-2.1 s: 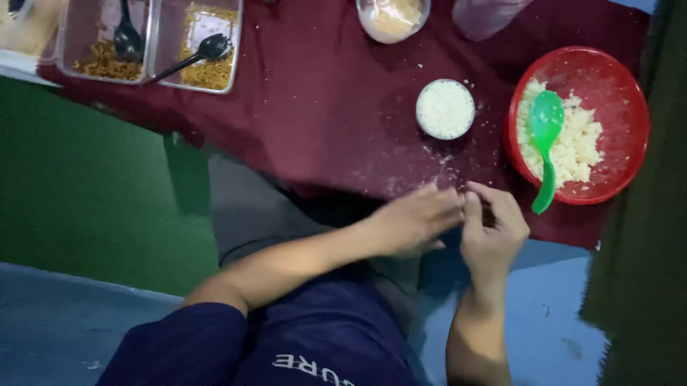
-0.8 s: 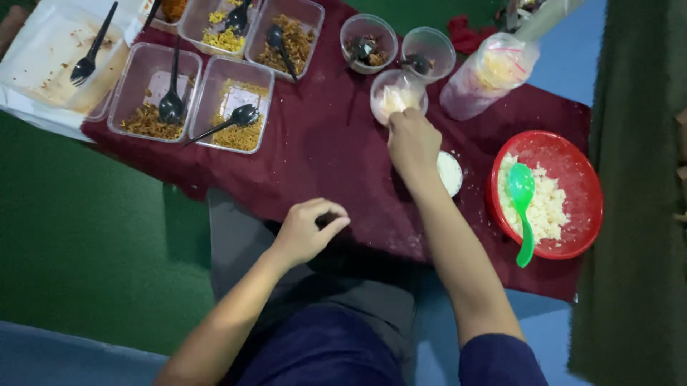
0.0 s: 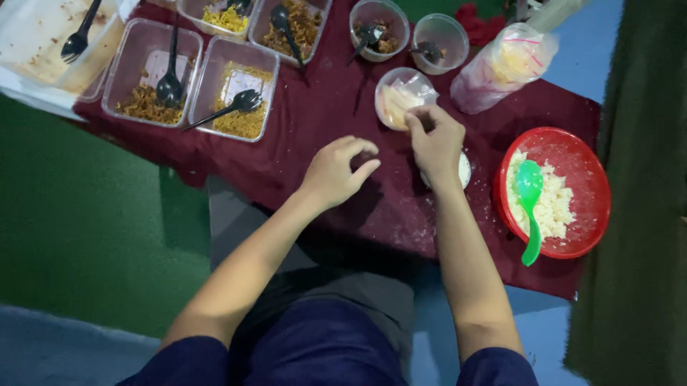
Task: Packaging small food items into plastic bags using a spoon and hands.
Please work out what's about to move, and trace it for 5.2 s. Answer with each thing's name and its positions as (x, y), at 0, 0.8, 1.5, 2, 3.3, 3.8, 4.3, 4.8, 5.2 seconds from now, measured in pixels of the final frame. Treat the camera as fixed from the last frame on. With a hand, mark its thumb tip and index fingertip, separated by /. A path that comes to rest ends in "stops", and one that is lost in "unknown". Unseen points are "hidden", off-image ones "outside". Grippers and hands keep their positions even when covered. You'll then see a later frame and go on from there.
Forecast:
small clear zip bag: (413, 102) (415, 108) (459, 118) (385, 169) (405, 186) (432, 231) (408, 245) (402, 235) (418, 227)
clear rectangular tub of dark brown fried food: (291, 26) (291, 26) (291, 26) (291, 24) (284, 38) (344, 161) (362, 194) stops
black plastic spork: (288, 33) (288, 33) (288, 33) (283, 25) hidden (331, 175) (345, 192) (236, 104) (236, 114)
left hand: (377, 163)/(377, 152) (408, 114)/(401, 115) (402, 121)/(391, 128) (299, 76)/(305, 54) (262, 43)/(269, 41) (308, 215)/(311, 206) (307, 199)/(311, 191) (210, 133)/(212, 123) (260, 141)/(243, 130)
right hand: (407, 116)/(409, 113) (433, 114)/(432, 113) (477, 120)/(480, 127) (396, 167)/(401, 155) (412, 177)/(415, 162) (443, 213)/(439, 202) (416, 229)/(413, 219) (412, 219)/(407, 212) (424, 215)/(419, 216)

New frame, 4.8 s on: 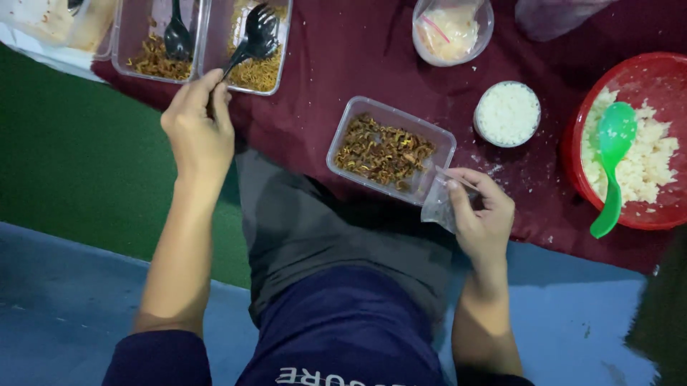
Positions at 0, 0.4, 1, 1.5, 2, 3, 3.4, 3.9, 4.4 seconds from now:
small clear zip bag: (441, 198) (462, 189) (422, 200) (301, 187) (285, 202) (449, 215) (426, 204) (411, 222) (395, 207)
left hand: (219, 84)/(220, 73) (274, 92)/(254, 79) (397, 174)/(388, 138) (294, 175)/(274, 191) (272, 187)/(259, 200) (424, 215)/(426, 212) (411, 222)/(405, 226) (385, 228)/(402, 226) (388, 218)/(388, 218)
right hand: (454, 180)/(449, 172) (469, 175)/(464, 176) (426, 178)/(426, 176) (323, 128)/(321, 121) (226, 93)/(220, 82) (426, 226)/(434, 232) (405, 219)/(414, 223) (420, 232)/(418, 232) (398, 231)/(406, 218)

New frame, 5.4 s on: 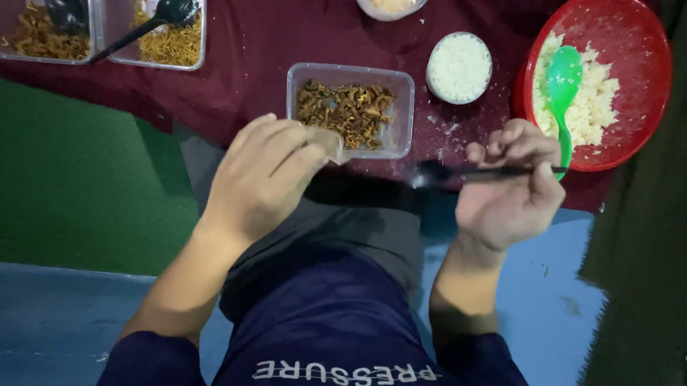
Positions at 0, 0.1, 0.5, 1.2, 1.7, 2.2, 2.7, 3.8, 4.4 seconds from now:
small clear zip bag: (325, 144) (320, 114) (319, 102) (321, 92) (323, 93) (326, 94) (319, 90) (362, 108) (341, 103)
black plastic spork: (478, 173) (467, 151) (410, 133) (397, 121) (401, 135) (391, 132) (423, 126) (391, 123) (414, 113)
left hand: (316, 151)/(320, 155) (302, 132)/(306, 124) (308, 110)/(309, 102) (309, 102)/(308, 92) (306, 98)/(307, 91) (310, 100)/(310, 94) (315, 94)/(313, 92) (361, 116)/(364, 115) (338, 112)/(331, 117)
right hand: (538, 165)/(518, 156) (531, 145)/(508, 131) (431, 147)/(424, 134) (417, 138)/(411, 128) (437, 130)/(424, 129) (424, 128)/(408, 127) (471, 126)/(453, 126) (404, 125)/(399, 116) (443, 119)/(430, 114)

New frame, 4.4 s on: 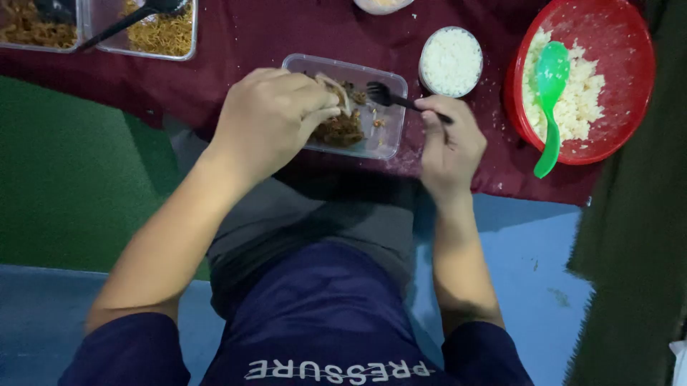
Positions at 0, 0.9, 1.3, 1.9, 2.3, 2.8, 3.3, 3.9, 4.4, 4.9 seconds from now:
small clear zip bag: (334, 94) (324, 95) (345, 96) (372, 118) (362, 113) (365, 106) (368, 118) (354, 116) (352, 126) (302, 90)
black plastic spork: (406, 103) (402, 117) (445, 109) (406, 93) (418, 103) (420, 118) (408, 125) (414, 123) (426, 118) (411, 129)
left hand: (331, 103)/(324, 108) (317, 94)/(318, 97) (342, 100)/(341, 98) (364, 112)/(362, 119) (365, 112)/(357, 111) (365, 112)/(364, 108) (363, 121)/(371, 113) (351, 110)/(356, 103) (342, 133)/(351, 129) (290, 92)/(297, 91)
right hand: (433, 110)/(421, 106) (440, 111)/(426, 108) (498, 109)/(479, 106) (419, 84)/(409, 79) (440, 97)/(423, 96) (438, 123)/(426, 116) (424, 135)/(417, 128) (442, 144)/(430, 134) (457, 126)/(442, 124) (441, 141)/(429, 133)

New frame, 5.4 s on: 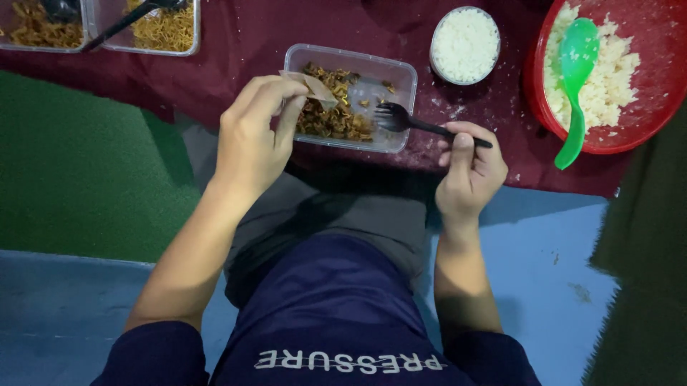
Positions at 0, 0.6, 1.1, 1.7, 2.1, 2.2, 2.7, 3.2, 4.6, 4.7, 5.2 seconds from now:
small clear zip bag: (311, 89) (320, 87) (333, 82) (332, 82) (332, 83) (331, 83) (366, 96) (372, 115) (339, 108) (337, 106) (364, 93)
black plastic spork: (427, 127) (399, 127) (418, 128) (432, 129) (416, 122) (419, 121) (454, 102) (414, 101) (413, 110) (411, 110) (470, 112)
left hand: (303, 93)/(308, 90) (309, 84)/(314, 83) (322, 76)/(325, 72) (319, 81)/(322, 77) (325, 86)/(326, 85) (332, 91)/(328, 88) (361, 100)/(365, 98) (368, 115)/(369, 113) (334, 106)/(338, 103) (334, 106)/(335, 106) (359, 97)/(363, 99)
right hand: (463, 132)/(446, 127) (428, 136)/(415, 130) (451, 129)/(435, 126) (464, 130)/(447, 125) (449, 124)/(436, 117) (457, 124)/(444, 117) (518, 99)/(496, 100) (432, 91)/(425, 85) (447, 112)/(434, 106) (448, 111)/(436, 105) (530, 118)/(511, 113)

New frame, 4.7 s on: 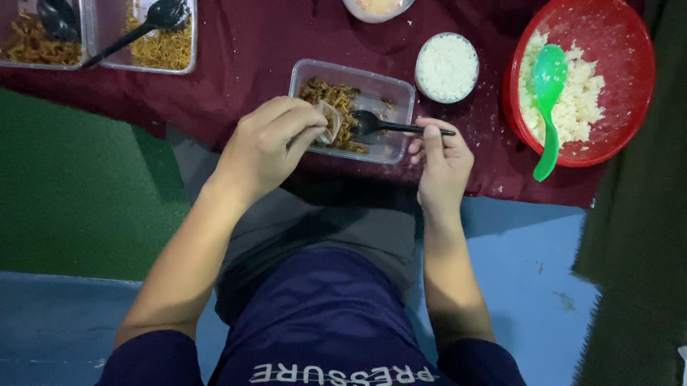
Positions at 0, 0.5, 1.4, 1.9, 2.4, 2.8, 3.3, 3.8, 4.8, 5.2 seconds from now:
small clear zip bag: (327, 122) (353, 111) (361, 123) (359, 133) (352, 125) (336, 111) (329, 111) (327, 111) (362, 118) (363, 117)
black plastic spork: (397, 127) (452, 128) (414, 131) (397, 137) (414, 134) (399, 135) (408, 150) (402, 139) (416, 131) (430, 128)
left hand: (324, 123)/(325, 122) (348, 114)/(352, 116) (350, 122)/(354, 126) (356, 130)/(359, 128) (348, 129)/(354, 123) (331, 111)/(337, 113) (319, 110)/(324, 113) (313, 111)/(321, 112) (359, 117)/(362, 112) (358, 118)/(365, 116)
right hand: (432, 127)/(420, 122) (506, 134)/(490, 129) (431, 140)/(425, 130) (412, 146)/(408, 133) (444, 143)/(431, 134) (401, 157)/(403, 154) (429, 147)/(420, 147) (437, 132)/(425, 130) (428, 148)/(432, 137) (445, 155)/(444, 137)

